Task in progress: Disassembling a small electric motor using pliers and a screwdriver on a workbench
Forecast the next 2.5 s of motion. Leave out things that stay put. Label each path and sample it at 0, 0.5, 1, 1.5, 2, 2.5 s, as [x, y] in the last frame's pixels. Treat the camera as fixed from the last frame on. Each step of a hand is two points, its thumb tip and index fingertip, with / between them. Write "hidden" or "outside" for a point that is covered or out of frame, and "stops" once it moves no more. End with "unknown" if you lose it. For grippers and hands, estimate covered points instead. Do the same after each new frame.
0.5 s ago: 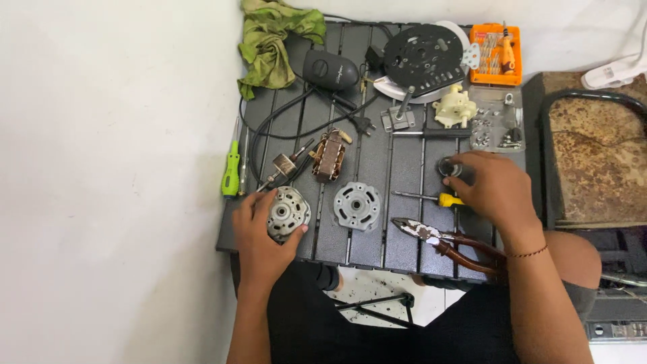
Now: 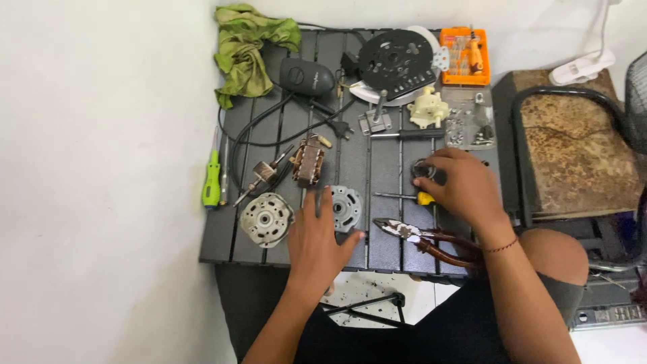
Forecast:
gray metal motor end cover: [341, 208] [341, 206] [386, 181] [372, 184] [372, 187] [379, 189]
small dark retaining ring: [424, 170] [439, 156] [446, 166] [441, 170] stops
left hand: [361, 234]/[326, 188] [361, 226]/[330, 180] [374, 185]/[378, 165] [347, 186]/[376, 175] [341, 188]/[372, 176] [352, 191]/[383, 184]
right hand: [420, 181]/[424, 167] [442, 158]/[441, 155] [452, 165]/[452, 161] [450, 169]/[454, 165] [476, 171]/[484, 160] [391, 195]/[389, 188]

